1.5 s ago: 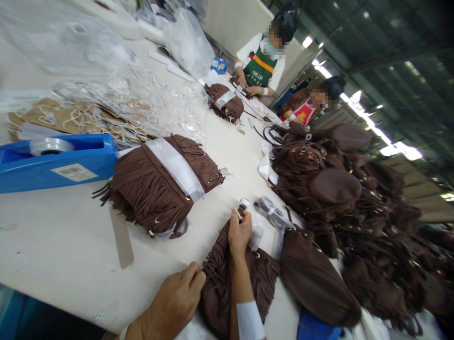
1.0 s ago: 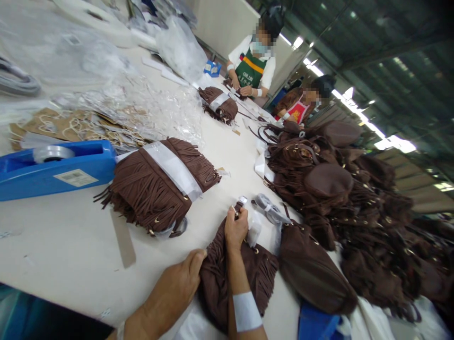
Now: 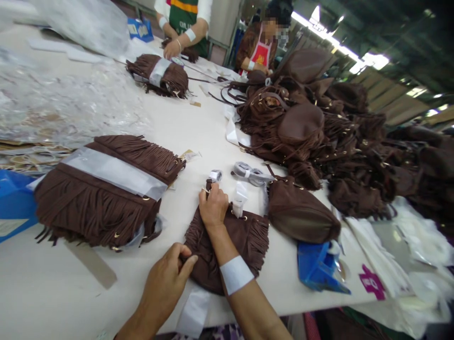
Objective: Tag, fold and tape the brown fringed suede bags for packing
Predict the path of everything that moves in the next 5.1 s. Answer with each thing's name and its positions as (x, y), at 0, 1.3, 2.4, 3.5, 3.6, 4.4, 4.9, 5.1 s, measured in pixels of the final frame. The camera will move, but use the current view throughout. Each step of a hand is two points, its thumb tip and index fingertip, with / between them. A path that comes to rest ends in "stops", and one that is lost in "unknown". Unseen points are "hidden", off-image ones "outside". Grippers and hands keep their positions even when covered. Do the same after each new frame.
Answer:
brown fringed suede bag: (226, 246) (240, 243) (238, 248) (235, 251) stops
left hand: (192, 257)/(189, 257) (214, 253)/(224, 234) (246, 304)/(250, 284) (250, 282)/(243, 281) (249, 282)/(243, 280) (247, 273)/(262, 259) (245, 269)/(260, 254) (245, 268)/(258, 254)
right hand: (205, 190)/(209, 190) (219, 260)/(220, 235) (266, 206)/(263, 208) (268, 207)/(265, 205) (274, 216)/(271, 213) (255, 289)/(255, 288) (261, 303)/(264, 297) (261, 291)/(260, 284)

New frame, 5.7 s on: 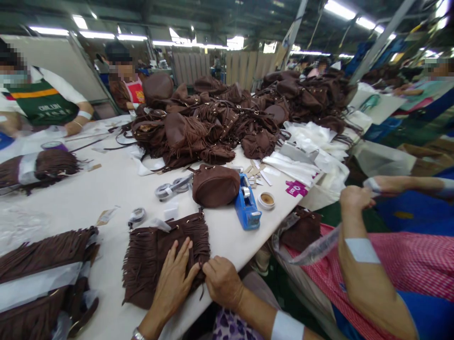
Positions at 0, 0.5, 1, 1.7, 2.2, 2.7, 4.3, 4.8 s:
brown fringed suede bag: (165, 259) (163, 264) (165, 263) (164, 264) (168, 265) (166, 264) (167, 242) (167, 242)
coiled straps wrapped in tissue: (172, 189) (172, 189) (172, 189) (172, 189) (172, 189) (172, 189) (169, 187) (185, 168)
left hand: (196, 265)/(191, 242) (201, 270)/(191, 242) (195, 270)/(187, 245) (199, 276)/(187, 246) stops
right hand: (207, 275)/(204, 277) (193, 239)/(193, 223) (189, 238)/(186, 225) (188, 234)/(187, 223) (180, 227)/(182, 210) (193, 228)/(185, 214) (169, 199)/(159, 195) (175, 182)/(168, 175)

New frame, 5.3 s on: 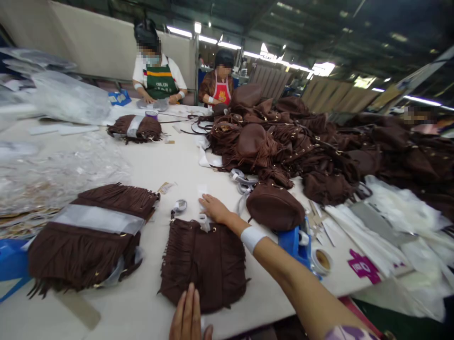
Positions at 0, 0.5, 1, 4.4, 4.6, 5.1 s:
brown fringed suede bag: (204, 264) (204, 261) (202, 253) (201, 262) stops
folded white tissue sheet: hidden hidden hidden (262, 329) (271, 337) outside
left hand: (205, 317)/(199, 296) outside/(196, 333) outside/(199, 335) outside outside/(203, 319) outside
right hand: (203, 212)/(201, 200) (216, 335)/(207, 291) (216, 302)/(202, 288) outside outside outside

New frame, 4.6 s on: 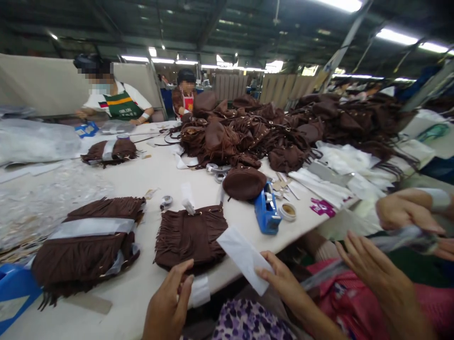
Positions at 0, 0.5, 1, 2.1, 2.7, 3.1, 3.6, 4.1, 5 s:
folded white tissue sheet: (245, 259) (222, 311) (221, 303) (194, 268) (195, 267) (201, 269) (203, 269) (194, 272) hidden
left hand: (192, 279)/(191, 260) (211, 291)/(208, 296) (206, 279)/(207, 268) (169, 254)/(191, 242) (169, 260)/(188, 252) (185, 276)/(190, 261) (184, 276)/(189, 263) (185, 275)/(189, 264) (195, 277)/(202, 257)
right hand: (258, 268)/(256, 265) (240, 295)/(235, 270) (228, 306)/(229, 299) (198, 269)/(201, 273) (198, 268)/(201, 270) (197, 266)/(197, 272) (206, 276)/(207, 279) (206, 273)/(204, 257) (205, 270)/(202, 258)

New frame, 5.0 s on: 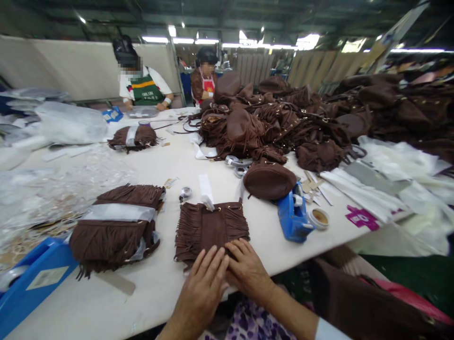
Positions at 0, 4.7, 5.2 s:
brown fringed suede bag: (212, 233) (208, 212) (207, 212)
right hand: (224, 273)/(221, 260) (213, 222)/(210, 219) (210, 217)/(212, 207)

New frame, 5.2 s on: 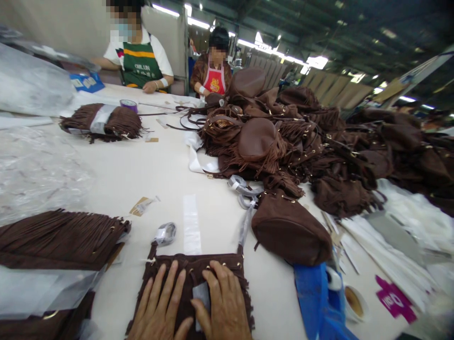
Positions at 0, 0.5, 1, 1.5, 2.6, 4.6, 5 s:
brown fringed suede bag: (195, 296) (194, 302) (193, 318) (198, 324) (197, 322) (192, 276) (192, 280)
right hand: (197, 296)/(204, 273) (204, 293)/(219, 257) (209, 297)/(219, 261) (214, 272)/(220, 246) (202, 327)/(193, 307) (225, 261)/(222, 264) (222, 255)/(220, 252)

